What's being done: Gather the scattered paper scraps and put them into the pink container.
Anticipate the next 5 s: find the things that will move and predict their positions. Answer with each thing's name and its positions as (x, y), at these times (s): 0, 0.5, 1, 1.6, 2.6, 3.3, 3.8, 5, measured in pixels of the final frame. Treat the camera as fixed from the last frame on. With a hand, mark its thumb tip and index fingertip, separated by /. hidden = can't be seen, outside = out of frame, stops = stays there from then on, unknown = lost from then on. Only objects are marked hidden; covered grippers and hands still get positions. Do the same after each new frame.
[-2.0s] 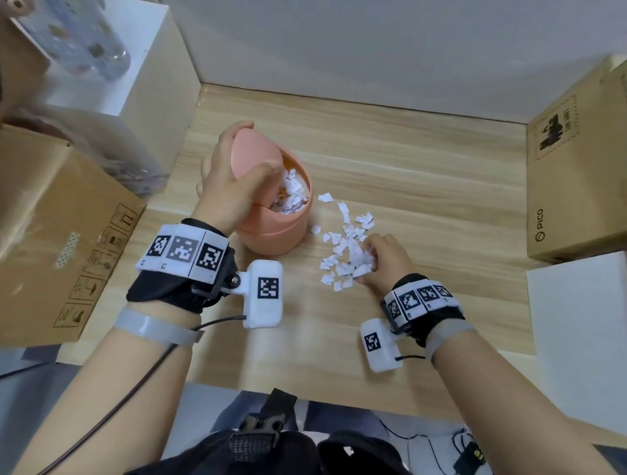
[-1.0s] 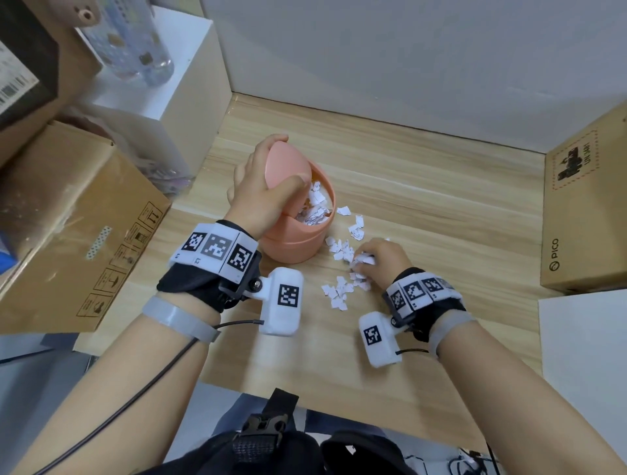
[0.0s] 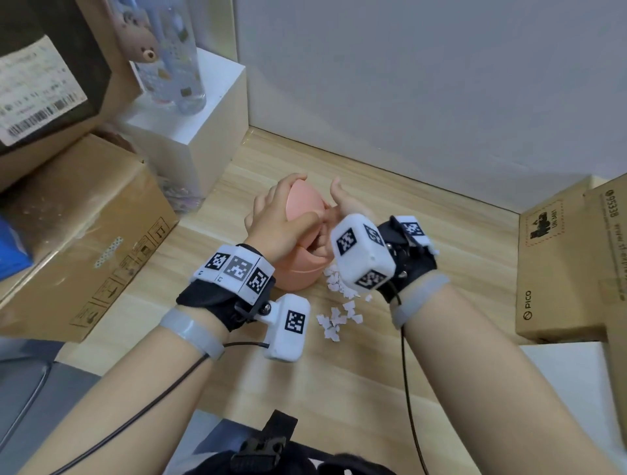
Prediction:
pink container's swing lid: (305, 206) (301, 201) (305, 206) (289, 202) (302, 206) stops
bunch of white paper scraps: (340, 284) (340, 284) (340, 284) (347, 281) (348, 291) (353, 302) (354, 219) hidden
right hand: (334, 178)/(299, 209) (327, 178)/(301, 201) (379, 258)/(377, 247) (355, 291)/(355, 273) (337, 289)/(332, 290) (350, 308)/(347, 305) (332, 224)/(339, 222) (357, 307)/(351, 293)

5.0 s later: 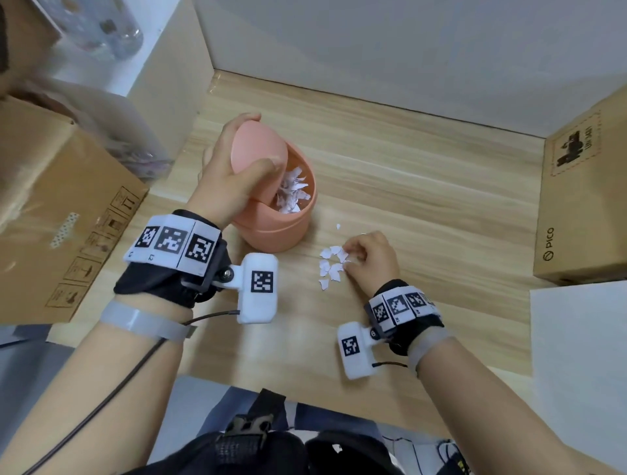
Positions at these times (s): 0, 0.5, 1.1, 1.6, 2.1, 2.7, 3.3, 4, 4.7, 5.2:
small bunch of white paper scraps: (333, 262) (329, 272) (349, 245) (289, 173) hidden hidden hidden hidden hidden hidden
pinch of white paper scraps: hidden hidden (348, 276) (348, 276) (348, 276) hidden hidden hidden (288, 176) hidden
right hand: (351, 264)/(343, 250) (316, 290)/(314, 259) (352, 255)/(351, 251) (295, 186)/(293, 168) (357, 265)/(350, 248) (342, 288)/(344, 285) (342, 234)/(341, 230) (339, 232)/(331, 233) (287, 181)/(293, 172) (278, 268)/(292, 223)

